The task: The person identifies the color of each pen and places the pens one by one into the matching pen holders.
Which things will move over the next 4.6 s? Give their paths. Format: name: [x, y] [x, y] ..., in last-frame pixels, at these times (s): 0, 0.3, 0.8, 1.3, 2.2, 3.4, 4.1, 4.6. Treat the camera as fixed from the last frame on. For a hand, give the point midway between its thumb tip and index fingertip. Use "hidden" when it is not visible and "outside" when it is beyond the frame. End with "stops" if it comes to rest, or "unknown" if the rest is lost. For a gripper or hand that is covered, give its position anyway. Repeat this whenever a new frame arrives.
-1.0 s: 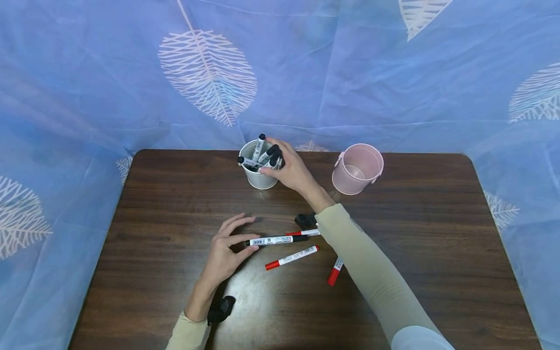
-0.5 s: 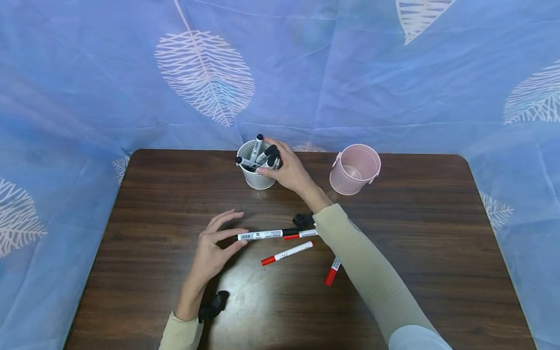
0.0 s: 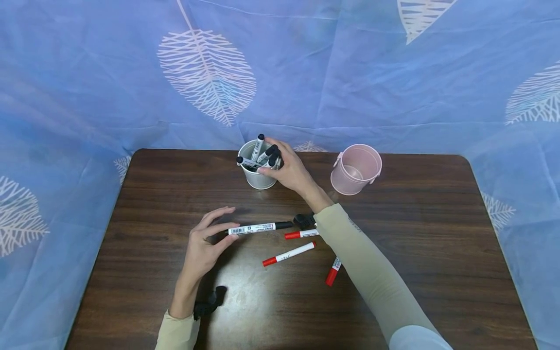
white marker with black cap: [259, 227] [256, 226] [254, 218] [251, 204] [254, 186] [244, 162] [239, 146] [236, 146]
left hand: [244, 232] [243, 229] [240, 221] [237, 208] [237, 191] [229, 168] [227, 147] [226, 144]

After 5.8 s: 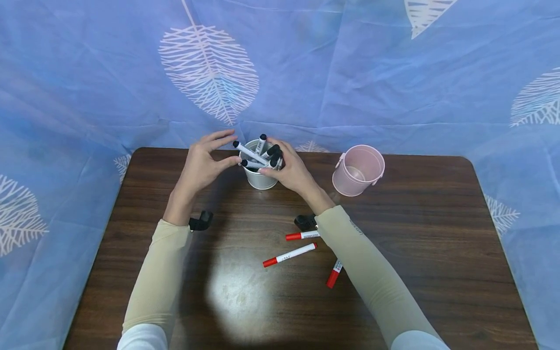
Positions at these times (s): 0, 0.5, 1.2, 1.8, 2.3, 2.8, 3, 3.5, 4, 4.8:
left hand: [245, 148] [240, 149] [242, 151] [238, 158] [235, 161] [230, 170] [230, 174] [226, 179] [224, 185] [232, 198]
right hand: [269, 154] [277, 151] [282, 150] [289, 154] [296, 152] [302, 154] [306, 156] [324, 155] [344, 158] [369, 158]

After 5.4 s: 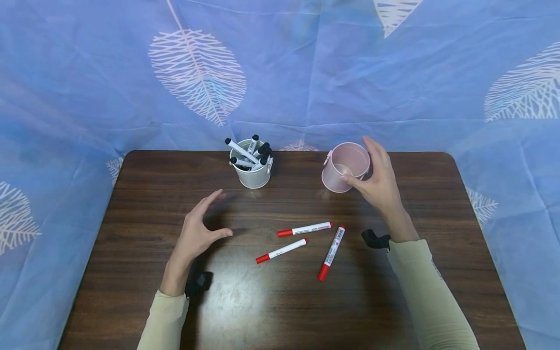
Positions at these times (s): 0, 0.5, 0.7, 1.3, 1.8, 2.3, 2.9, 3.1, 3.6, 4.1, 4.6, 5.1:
left hand: [235, 212] [240, 220] [245, 222] [255, 232] [262, 239] [269, 247] [270, 247] [272, 253] [272, 257] [272, 255] [272, 251] [272, 249]

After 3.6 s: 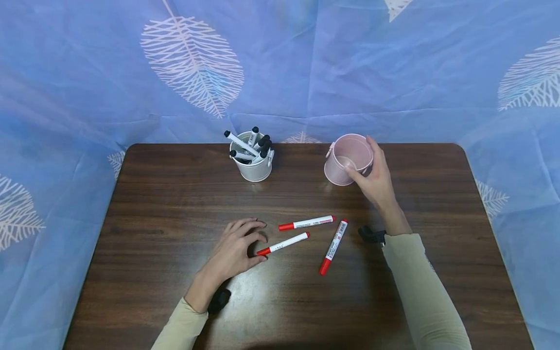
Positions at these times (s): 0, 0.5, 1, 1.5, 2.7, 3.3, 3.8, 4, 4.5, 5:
white marker with red cap: [283, 244] [284, 242] [282, 248] [283, 248] [275, 200] [283, 193] [290, 186] [294, 178] [305, 170] [315, 161]
left hand: [273, 252] [273, 249] [273, 245] [273, 243] [261, 200] [268, 190] [274, 184] [278, 178] [289, 169] [300, 161]

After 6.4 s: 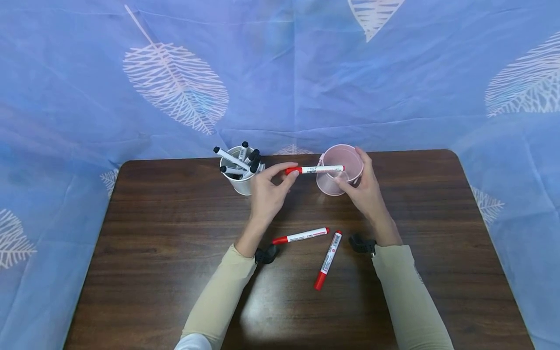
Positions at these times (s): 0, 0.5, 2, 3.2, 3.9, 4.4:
white marker with red cap: [316, 169] [319, 164] [335, 166] [338, 170] stops
left hand: [304, 168] [309, 162] [334, 159] [324, 181] [312, 211] [306, 218]

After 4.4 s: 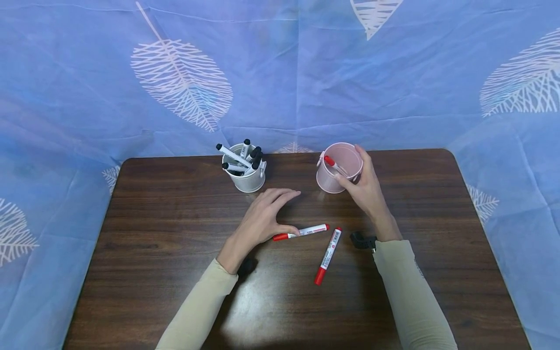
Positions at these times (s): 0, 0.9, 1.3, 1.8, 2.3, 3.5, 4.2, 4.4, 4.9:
white marker with red cap: [301, 231] [301, 231] [301, 231] [302, 232] [302, 234] [297, 219] [295, 202] [293, 199] [290, 197]
left hand: [307, 214] [302, 229] [300, 234] [292, 237] [293, 232] [290, 215] [283, 202] [279, 200] [276, 197]

